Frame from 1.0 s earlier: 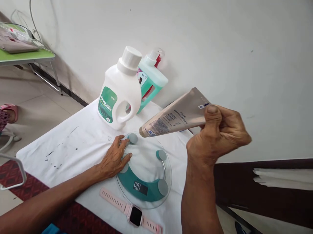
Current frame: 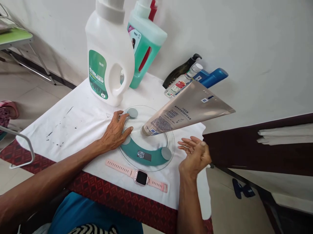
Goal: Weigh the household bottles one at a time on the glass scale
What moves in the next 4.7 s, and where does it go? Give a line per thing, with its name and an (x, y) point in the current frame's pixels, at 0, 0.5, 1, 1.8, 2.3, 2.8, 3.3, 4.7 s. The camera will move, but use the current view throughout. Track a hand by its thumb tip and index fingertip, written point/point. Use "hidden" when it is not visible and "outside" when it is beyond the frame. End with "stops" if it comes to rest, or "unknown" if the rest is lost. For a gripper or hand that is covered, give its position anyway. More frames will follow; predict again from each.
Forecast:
beige squeeze tube: (185, 109) (185, 109) (185, 109) (198, 100) (175, 65) (179, 67) stops
green liquid detergent bottle: (143, 45) (143, 45) (143, 45) (143, 45) (143, 45) (143, 45) (145, 45) (199, 108)
right hand: (206, 141)/(193, 138) (190, 139)/(183, 141) (188, 139)/(185, 141) (173, 106)/(173, 118) (167, 70)/(169, 75) (170, 71)/(187, 66) (143, 39)/(146, 56) (235, 137)/(201, 132)

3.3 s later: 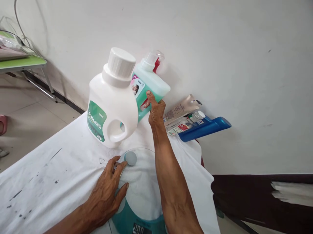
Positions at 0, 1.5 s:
green liquid detergent bottle: (148, 89) (211, 185)
right hand: (147, 89)/(148, 102) outside/(216, 220)

